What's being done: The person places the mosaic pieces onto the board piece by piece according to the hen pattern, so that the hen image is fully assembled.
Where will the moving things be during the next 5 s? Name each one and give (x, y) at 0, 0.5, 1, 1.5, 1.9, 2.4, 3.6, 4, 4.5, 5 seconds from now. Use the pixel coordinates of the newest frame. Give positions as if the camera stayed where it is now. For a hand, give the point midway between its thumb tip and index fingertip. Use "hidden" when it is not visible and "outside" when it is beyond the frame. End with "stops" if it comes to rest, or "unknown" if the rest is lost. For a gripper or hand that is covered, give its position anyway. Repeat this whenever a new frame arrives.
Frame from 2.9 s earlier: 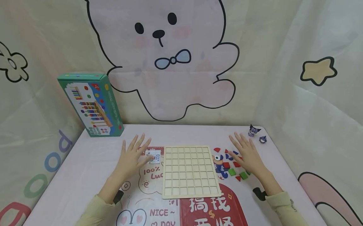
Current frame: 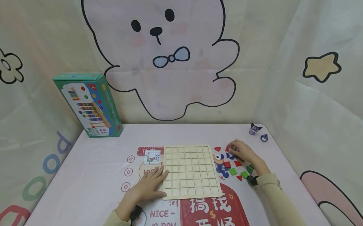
red triangle mosaic piece: (227, 149) (223, 146) (212, 147) (199, 150) (194, 152) (187, 152) (171, 159) (169, 161) stops
right hand: (231, 150) (227, 147) (217, 148) (204, 152) (198, 153) (191, 154) (174, 160) stops

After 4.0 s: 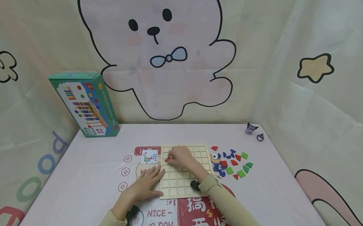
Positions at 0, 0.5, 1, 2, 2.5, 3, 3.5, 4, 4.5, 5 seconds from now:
red quarter-circle mosaic piece: (214, 148) (214, 148) (214, 148) (214, 148) (214, 148) (214, 148) (214, 148) (214, 148) (210, 146) (201, 146)
right hand: (170, 161) (170, 162) (172, 161) (192, 156) (204, 155) (214, 152) (219, 149) (218, 150) (214, 147) (204, 147)

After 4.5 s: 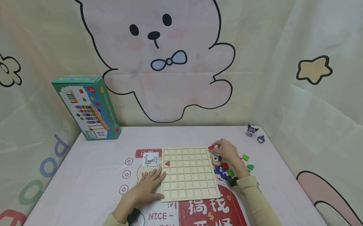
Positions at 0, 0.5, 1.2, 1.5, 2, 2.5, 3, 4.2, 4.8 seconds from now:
red quarter-circle mosaic piece: (211, 148) (202, 148) (187, 151) (182, 153) (176, 155) (174, 157) stops
right hand: (215, 149) (205, 149) (190, 153) (185, 154) (179, 157) (177, 158) (176, 159) (185, 157) (200, 156)

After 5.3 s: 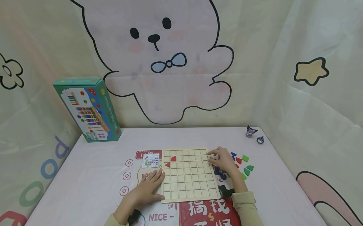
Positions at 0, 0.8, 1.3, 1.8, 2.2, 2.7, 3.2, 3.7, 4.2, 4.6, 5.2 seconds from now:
white square eye piece with black dot: hidden (216, 159) (216, 159) (212, 157) (205, 159) (195, 160) (185, 161) (177, 164) stops
right hand: (211, 158) (218, 160) (219, 160) (215, 159) (207, 160) (197, 161) (187, 163) (178, 165) stops

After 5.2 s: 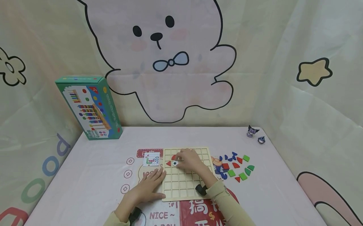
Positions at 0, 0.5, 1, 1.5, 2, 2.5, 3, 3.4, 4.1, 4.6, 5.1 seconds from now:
green square mosaic piece: (231, 173) (231, 173) (231, 173) (231, 173) (231, 173) (231, 173) (231, 173) (232, 174) (231, 173) (228, 171) (219, 169)
right hand: (178, 164) (178, 164) (183, 163) (194, 163) (207, 164) (222, 167) (234, 172) (236, 173) (236, 174) (233, 173) (223, 172)

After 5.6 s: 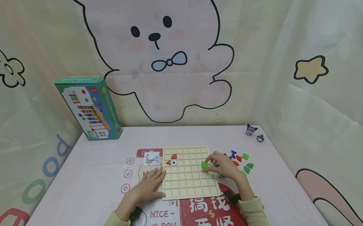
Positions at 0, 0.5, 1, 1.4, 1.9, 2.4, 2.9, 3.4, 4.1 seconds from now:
green square mosaic piece: (205, 164) (191, 164) (181, 166) (177, 167) (175, 168) stops
right hand: (208, 167) (196, 166) (185, 168) (180, 168) (178, 168) (178, 169) (179, 169) (179, 169) (187, 169)

